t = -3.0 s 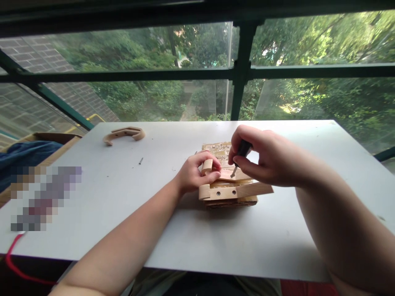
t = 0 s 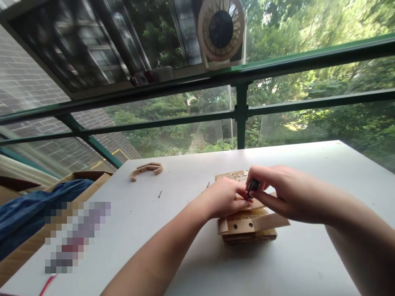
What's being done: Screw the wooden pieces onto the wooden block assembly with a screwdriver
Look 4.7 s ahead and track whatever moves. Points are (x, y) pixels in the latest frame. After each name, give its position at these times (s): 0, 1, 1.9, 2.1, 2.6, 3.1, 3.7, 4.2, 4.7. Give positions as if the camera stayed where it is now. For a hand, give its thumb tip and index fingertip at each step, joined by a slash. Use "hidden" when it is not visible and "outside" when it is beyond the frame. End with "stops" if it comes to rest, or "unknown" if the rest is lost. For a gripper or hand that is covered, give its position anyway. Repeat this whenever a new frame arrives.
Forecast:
black-handled screwdriver: (252, 187) (254, 193) (254, 193) (254, 194) (255, 199) (253, 195) (250, 199) (249, 201) (248, 197)
right hand: (253, 192)/(255, 192) (250, 199)/(256, 198) (264, 200)/(245, 201) (264, 199)/(245, 201) (258, 205)/(252, 203) (256, 195)/(244, 198) (249, 207)/(240, 204) (253, 208)/(239, 206) (242, 207)/(248, 201)

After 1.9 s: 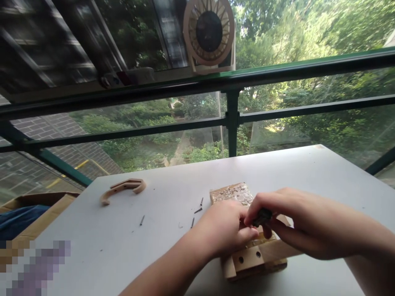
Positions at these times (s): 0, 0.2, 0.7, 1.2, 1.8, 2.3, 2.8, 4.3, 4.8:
black-handled screwdriver: (262, 218) (263, 219) (263, 224) (262, 221) (258, 225) (257, 227) (253, 220) hidden (275, 220)
left hand: (258, 234)/(255, 231) (260, 235)/(252, 227) (255, 234)/(254, 235) (256, 231)/(253, 233) (257, 232)/(256, 232) (256, 232)/(253, 234) (253, 233)/(251, 230) (248, 234)/(248, 238) unknown
right hand: (275, 226)/(253, 229) (275, 225)/(253, 229) (267, 230)/(261, 229) (265, 221)/(251, 225) (258, 236)/(248, 233) (263, 236)/(246, 236) (248, 233)/(254, 225) outside/(262, 282) (246, 249)/(244, 225)

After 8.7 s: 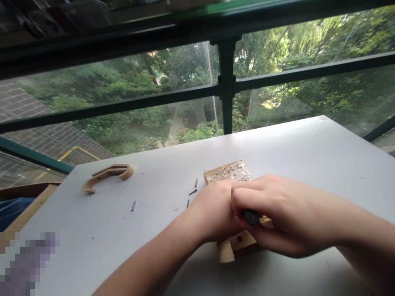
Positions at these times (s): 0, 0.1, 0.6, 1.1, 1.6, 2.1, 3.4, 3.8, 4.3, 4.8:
black-handled screwdriver: (250, 216) (250, 213) (249, 194) (249, 191) (247, 194) (246, 193) (245, 181) (244, 179) stops
left hand: (250, 215)/(247, 212) (249, 215)/(248, 212) (249, 210)/(250, 204) (249, 209)/(253, 205) (250, 209)/(253, 205) (247, 209)/(251, 205) (255, 203)/(250, 189) (257, 204)/(249, 196) (256, 204)/(252, 198) (257, 201)/(250, 199)
right hand: (252, 220)/(249, 221) (252, 221)/(251, 220) (246, 209)/(244, 207) (243, 201)/(245, 199) (239, 206)/(244, 202) (238, 205)/(246, 199) (240, 192)/(245, 190) (240, 190)/(245, 188) (240, 192)/(247, 185) (236, 195)/(253, 184)

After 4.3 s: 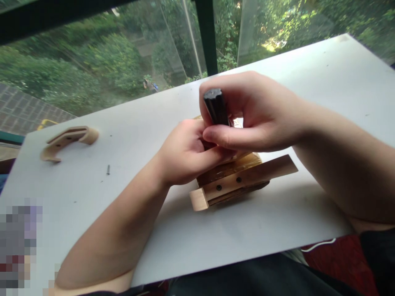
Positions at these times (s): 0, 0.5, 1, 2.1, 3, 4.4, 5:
black-handled screwdriver: (218, 114) (219, 110) (219, 109) (219, 109) (221, 105) stops
left hand: (236, 150)/(233, 145) (236, 146)/(230, 147) (238, 144)/(229, 147) (241, 144)/(229, 148) (240, 145)/(221, 152) (239, 143)/(230, 143) (240, 144)/(232, 144)
right hand: (211, 134)/(223, 124) (205, 138)/(230, 119) (203, 136)/(228, 117) (196, 143)/(222, 119) (203, 121)/(216, 120) (212, 106)/(216, 113) (202, 119)/(216, 115)

